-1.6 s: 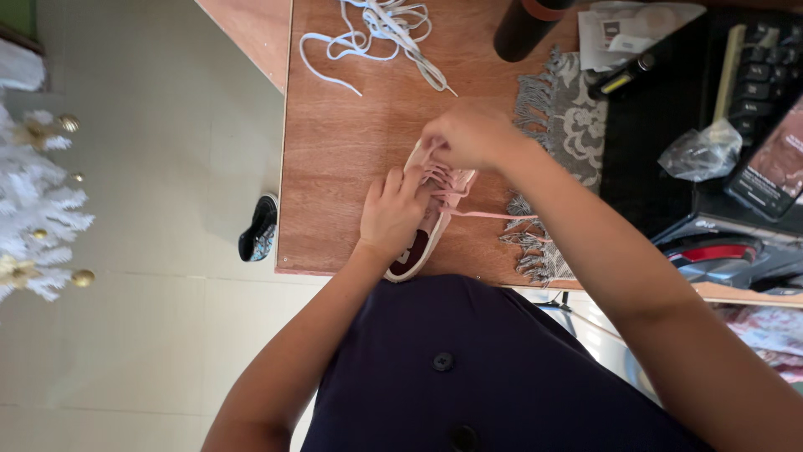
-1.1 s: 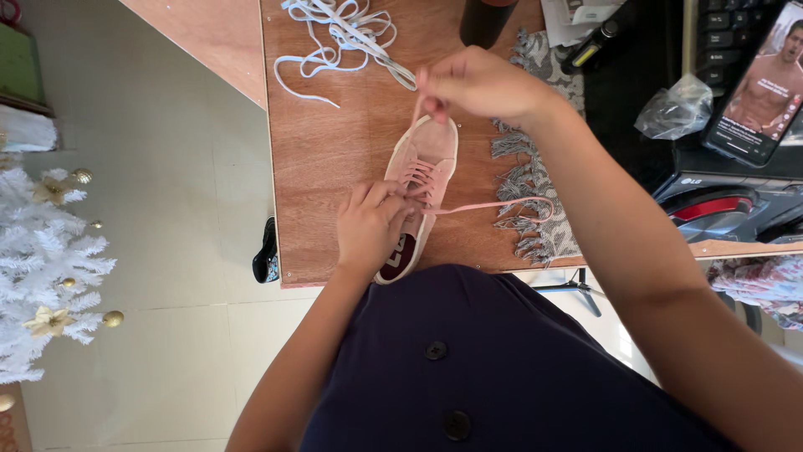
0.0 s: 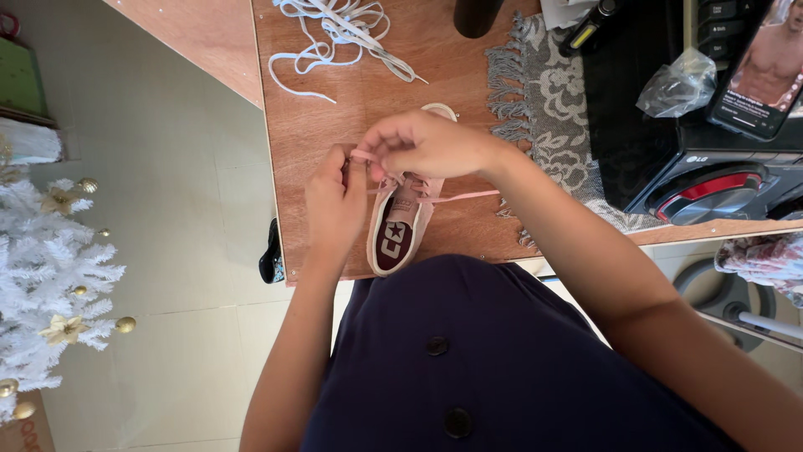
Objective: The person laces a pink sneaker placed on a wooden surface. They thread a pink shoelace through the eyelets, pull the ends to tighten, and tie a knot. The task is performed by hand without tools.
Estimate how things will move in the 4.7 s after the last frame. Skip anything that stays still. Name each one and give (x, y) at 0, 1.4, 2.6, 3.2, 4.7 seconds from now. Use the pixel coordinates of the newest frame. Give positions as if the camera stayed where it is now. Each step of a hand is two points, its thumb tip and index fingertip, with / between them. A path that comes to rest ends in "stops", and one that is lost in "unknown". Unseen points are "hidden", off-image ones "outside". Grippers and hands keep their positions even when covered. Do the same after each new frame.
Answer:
pink sneaker: (409, 196) (409, 196) (409, 196) (408, 185) (376, 167)
pink shoelace: (412, 183) (410, 177) (413, 189) (419, 181) (394, 173)
left hand: (357, 156)/(361, 155) (397, 251)/(395, 254) (282, 296)/(253, 287) (387, 223)/(395, 185) (393, 225)/(400, 213)
right hand: (386, 168)/(360, 164) (395, 126)/(388, 140) (427, 230)/(433, 213) (431, 218)/(423, 233) (405, 242)/(392, 235)

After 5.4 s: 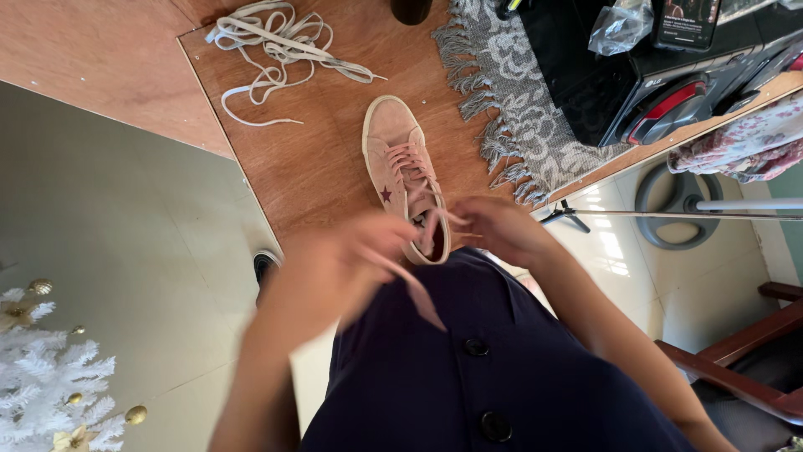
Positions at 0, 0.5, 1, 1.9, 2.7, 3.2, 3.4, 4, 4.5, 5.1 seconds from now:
pink shoelace: (414, 186) (408, 173) (418, 171) (421, 172) (413, 175) (408, 173) (407, 174) (410, 178) (435, 190) (420, 172)
left hand: (388, 248)/(406, 233) (239, 155)/(180, 138) (434, 199)/(425, 193) (433, 200)/(421, 187) (441, 240)/(432, 241) (464, 290)/(456, 290) (460, 291)/(454, 292) (480, 359)/(473, 359) outside (388, 173)/(382, 148)
right hand: (464, 203)/(457, 212) (696, 170)/(681, 163) (535, 151)/(528, 147) (438, 180)/(438, 178) (481, 161)/(477, 168) (447, 175)/(442, 151) (433, 176)/(432, 167) (442, 155)/(431, 144) (445, 191)/(434, 174) (489, 255)/(478, 248)

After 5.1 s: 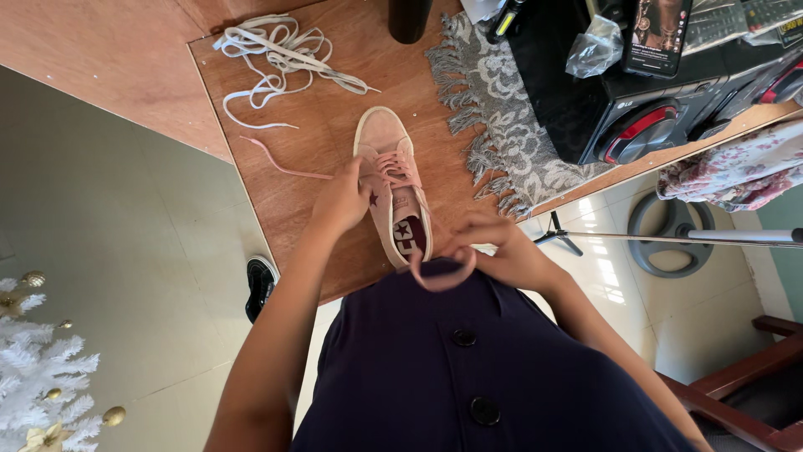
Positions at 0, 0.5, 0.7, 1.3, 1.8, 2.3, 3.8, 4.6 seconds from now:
pink shoelace: (399, 178) (394, 178) (393, 179) (395, 182) (381, 189) (401, 178) (410, 188) (405, 178)
left hand: (371, 180)/(367, 155) (365, 196)/(357, 193) (352, 187)/(352, 194) (160, 219)/(183, 244) (372, 271)/(387, 282) (404, 217)/(375, 198) (396, 210)/(392, 204) (401, 223)/(404, 216)
right hand: (459, 259)/(448, 252) (525, 239)/(517, 231) (536, 223)/(528, 216) (543, 177)/(541, 159) (408, 288)/(391, 227) (421, 156)/(415, 150) (386, 192)/(378, 191) (395, 133)/(391, 132)

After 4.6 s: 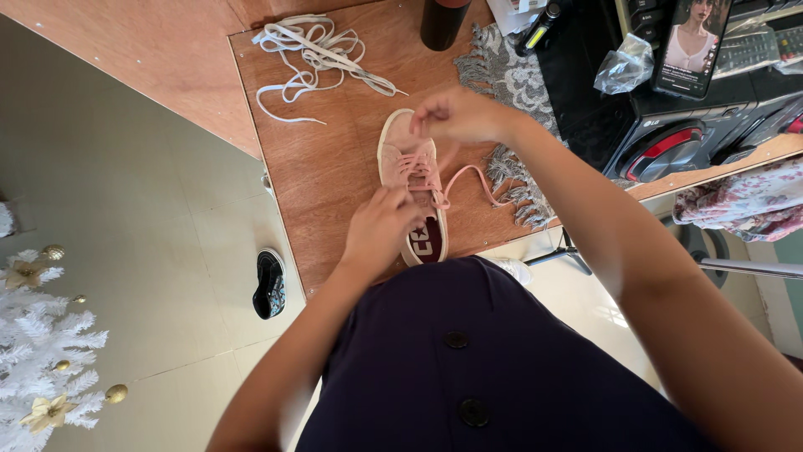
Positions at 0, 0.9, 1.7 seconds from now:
pink sneaker: (413, 187) (396, 193) (396, 193)
pink shoelace: (425, 180) (397, 196) (396, 196)
left hand: (417, 224)/(421, 218) (437, 332)/(434, 324) (438, 418)/(433, 404)
right hand: (419, 135)/(415, 134) (364, 174)/(364, 185) (432, 213)/(432, 193)

